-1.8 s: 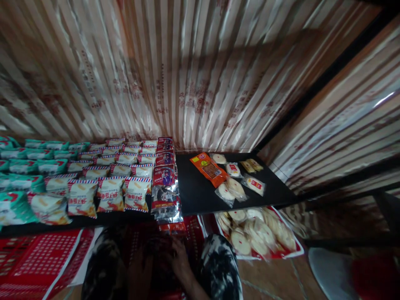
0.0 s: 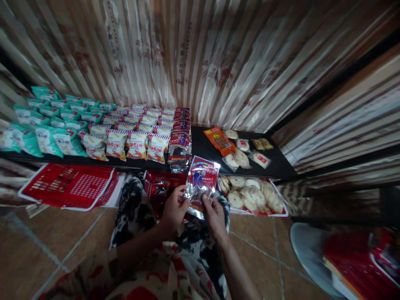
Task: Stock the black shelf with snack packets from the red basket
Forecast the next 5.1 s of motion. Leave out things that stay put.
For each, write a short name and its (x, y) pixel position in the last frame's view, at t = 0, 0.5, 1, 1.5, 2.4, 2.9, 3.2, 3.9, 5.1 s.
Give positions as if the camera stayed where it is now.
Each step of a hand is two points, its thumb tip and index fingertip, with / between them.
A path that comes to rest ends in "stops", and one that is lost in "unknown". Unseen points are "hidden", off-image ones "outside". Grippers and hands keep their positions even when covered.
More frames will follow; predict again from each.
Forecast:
red and silver snack packet: (201, 187) (204, 184) (199, 175) (200, 173) (200, 167) (198, 155) (198, 133) (186, 116) (184, 116)
left hand: (187, 201)/(186, 187) (191, 197)/(190, 185) (188, 187)/(185, 176) (187, 183)/(185, 172) (189, 182)/(189, 171) (188, 167)/(190, 158) (193, 148)/(195, 133) (185, 123)/(187, 120) (184, 121)/(184, 118)
right hand: (204, 196)/(200, 192) (210, 191)/(207, 187) unknown

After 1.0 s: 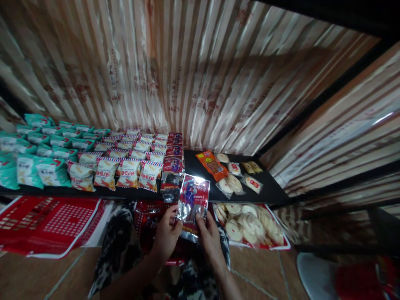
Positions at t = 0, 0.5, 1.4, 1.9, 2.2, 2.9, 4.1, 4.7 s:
red and silver snack packet: (193, 206) (193, 203) (193, 195) (191, 182) (190, 159) (179, 141) stops
left hand: (181, 223)/(178, 208) (180, 217)/(177, 204) (181, 216)/(182, 203) (180, 199)/(182, 188) (185, 177)/(186, 161) (177, 150)/(179, 146) (176, 147)/(176, 144) (184, 152)/(186, 151)

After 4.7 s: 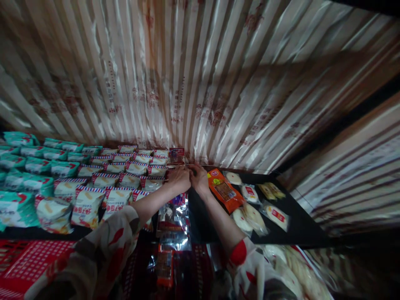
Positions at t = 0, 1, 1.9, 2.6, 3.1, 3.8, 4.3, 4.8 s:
red and silver snack packet: hidden hidden hidden outside (206, 293) (191, 244) (193, 213) (178, 164)
left hand: (187, 178)/(189, 175) (148, 295)/(151, 287) unknown
right hand: (191, 171)/(188, 168) outside/(157, 291) (164, 294)/(158, 284) outside outside/(196, 296) (209, 271)/(209, 241) (202, 219)/(204, 214) (188, 166)/(192, 158)

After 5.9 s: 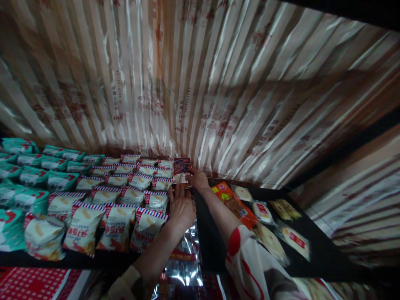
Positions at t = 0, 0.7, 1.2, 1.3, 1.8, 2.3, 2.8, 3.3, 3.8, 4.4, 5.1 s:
red and silver snack packet: hidden hidden hidden hidden (173, 229) (174, 232) (175, 233) (179, 226) (183, 218) stops
left hand: (192, 202)/(189, 191) (191, 200)/(190, 192) (191, 203)/(189, 196) (191, 203)/(189, 196) (199, 250)/(203, 236) outside/(155, 286) (168, 292)/(166, 276) (181, 291)/(178, 274) (193, 276)/(187, 256) (195, 277)/(192, 258) outside
right hand: (188, 176)/(187, 172) (186, 175)/(187, 172) (187, 175)/(186, 172) (187, 175)/(186, 172) (201, 193)/(197, 186) (200, 244)/(193, 234) (192, 238)/(187, 228) (195, 232)/(191, 221) (199, 222)/(196, 210) (200, 225)/(197, 214) outside

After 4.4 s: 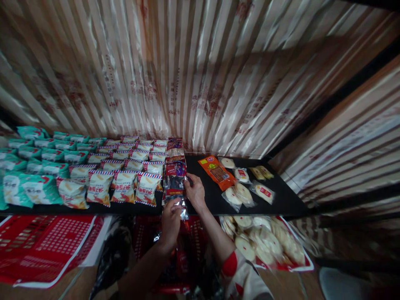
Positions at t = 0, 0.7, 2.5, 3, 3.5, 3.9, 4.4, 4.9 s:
red and silver snack packet: hidden hidden hidden hidden hidden (176, 254) (185, 240) (192, 229)
left hand: (182, 208)/(180, 200) (158, 250)/(159, 251) unknown
right hand: (187, 181)/(186, 175) (171, 254)/(168, 249) unknown

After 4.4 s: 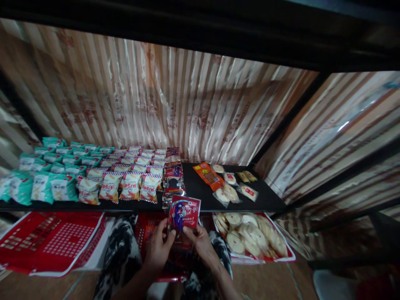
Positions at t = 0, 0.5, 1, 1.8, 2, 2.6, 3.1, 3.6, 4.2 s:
red and silver snack packet: (182, 222) (188, 212) (187, 202) (182, 181) (180, 177) (174, 173) (174, 174) (173, 171) (174, 169)
left hand: (172, 231)/(170, 221) (181, 227)/(180, 219) (181, 211)/(180, 203) (176, 197)/(173, 187) (175, 193)/(172, 184) (171, 192)/(171, 183) (170, 192)/(171, 186) (171, 188)/(170, 183) (172, 184)/(171, 181)
right hand: (184, 229)/(183, 232) (190, 215)/(188, 214) (188, 204)/(193, 196) (184, 180)/(192, 172) (182, 177)/(191, 168) (177, 174)/(176, 170) (177, 175)/(176, 171) (175, 169)/(174, 168) (175, 165)/(174, 165)

